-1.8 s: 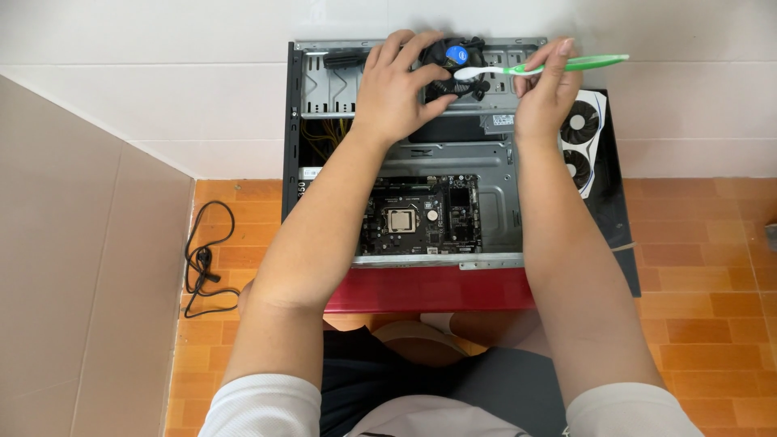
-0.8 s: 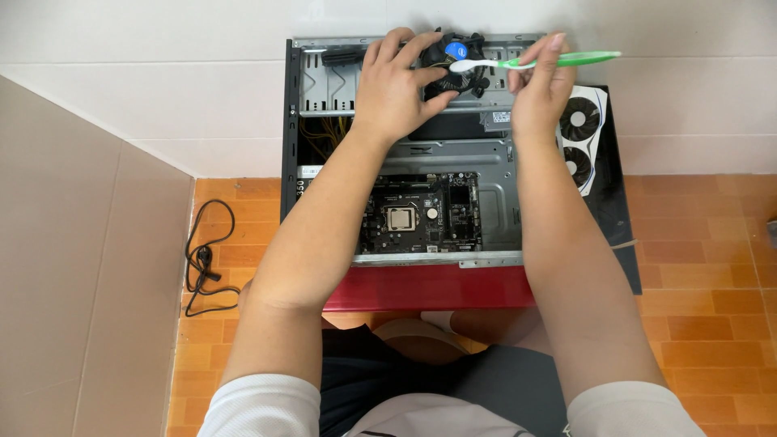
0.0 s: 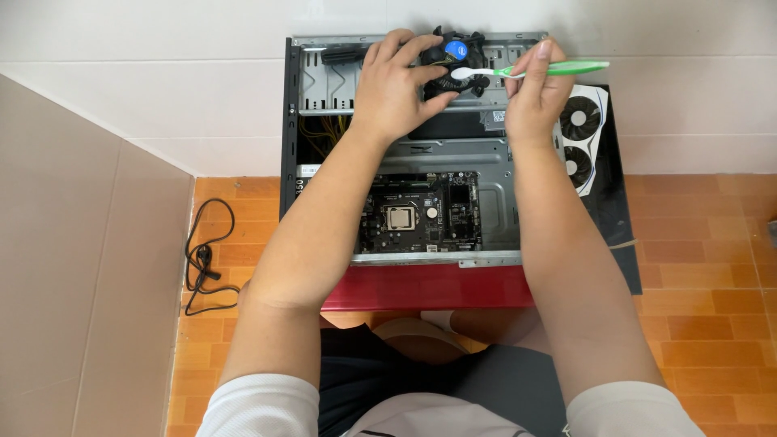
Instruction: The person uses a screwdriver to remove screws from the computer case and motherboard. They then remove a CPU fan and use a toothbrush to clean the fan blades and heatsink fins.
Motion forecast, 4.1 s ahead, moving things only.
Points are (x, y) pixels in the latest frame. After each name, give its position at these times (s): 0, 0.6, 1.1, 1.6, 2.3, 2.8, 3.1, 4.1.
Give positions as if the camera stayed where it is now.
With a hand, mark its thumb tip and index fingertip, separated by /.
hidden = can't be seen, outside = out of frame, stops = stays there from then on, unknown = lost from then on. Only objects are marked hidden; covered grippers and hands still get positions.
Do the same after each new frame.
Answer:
green and white toothbrush: (531, 70) (537, 69) (528, 71) (531, 71) (534, 62) (527, 66) (547, 55) (531, 67)
right hand: (547, 47)/(518, 73) (556, 45)/(522, 72) (543, 46)/(514, 74) (548, 47)/(516, 73) (539, 48)/(521, 63) (532, 48)/(510, 67) (560, 41)/(535, 55) (526, 46)/(517, 73)

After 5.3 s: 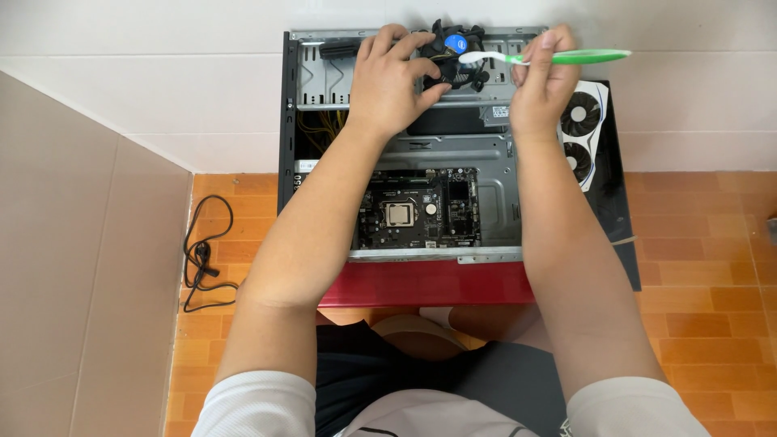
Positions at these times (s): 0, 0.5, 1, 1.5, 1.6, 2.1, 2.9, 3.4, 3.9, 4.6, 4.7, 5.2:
green and white toothbrush: (545, 58) (542, 57) (538, 58) (518, 72) (521, 73) (516, 74) (524, 68) (520, 70) (526, 71) (524, 71) (516, 73) (539, 64)
right hand: (547, 37)/(530, 59) (546, 35)/(528, 55) (538, 38)/(521, 60) (514, 54)/(493, 76) (514, 56)/(493, 80) (510, 57)/(492, 81) (528, 47)/(500, 71) (522, 48)/(495, 77) (530, 47)/(501, 74) (527, 49)/(497, 77) (519, 50)/(494, 79) (550, 39)/(516, 64)

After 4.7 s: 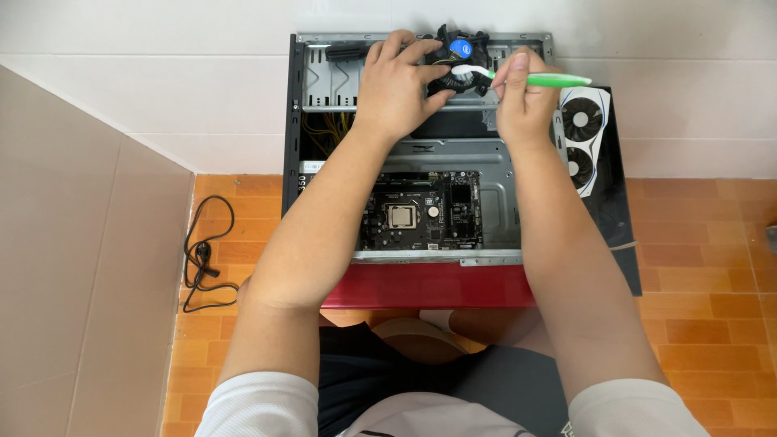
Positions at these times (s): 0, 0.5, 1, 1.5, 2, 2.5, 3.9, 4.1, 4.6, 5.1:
green and white toothbrush: (521, 78) (543, 69) (563, 56) (553, 52) (555, 51) (575, 51) (572, 52) (567, 47) (555, 36) (545, 37)
CPU fan with heatsink: (459, 61) (459, 61) (458, 61) (458, 62) (459, 62) (459, 63) (455, 62) (447, 46) (445, 35) (445, 34)
left hand: (450, 94)/(445, 71) (450, 94)/(445, 70) (451, 93)/(444, 75) (453, 90)/(449, 69) (455, 96)/(452, 38) (457, 92)/(455, 40) (465, 95)/(456, 32) (460, 71)/(446, 19) (432, 38)/(446, 14) (423, 28)/(439, 19)
right hand: (524, 55)/(498, 83) (554, 45)/(520, 69) (558, 46)/(564, 34) (557, 32)/(540, 48) (560, 32)/(540, 50) (595, 35)/(563, 47) (597, 36)/(566, 49) (591, 32)/(564, 39) (571, 29)/(560, 36) (563, 29)/(538, 23)

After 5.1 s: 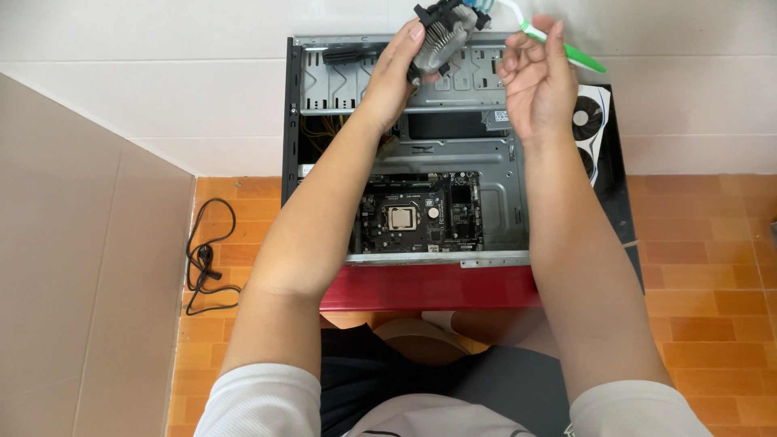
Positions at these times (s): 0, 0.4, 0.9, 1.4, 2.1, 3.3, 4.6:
green and white toothbrush: (543, 36) (537, 36) (543, 37) (531, 45) (532, 44) (525, 44) (531, 42)
left hand: (419, 30)/(436, 20) (419, 30)/(424, 10) (411, 26)/(426, 9) (411, 24)/(427, 9) (410, 22)/(424, 5) (391, 16)/(449, 33) (407, 23)/(439, 28)
right hand: (561, 28)/(535, 22) (546, 27)/(526, 24) (550, 28)/(531, 20) (535, 31)/(515, 22) (535, 34)/(513, 22) (526, 35)/(515, 26) (545, 28)/(528, 33)

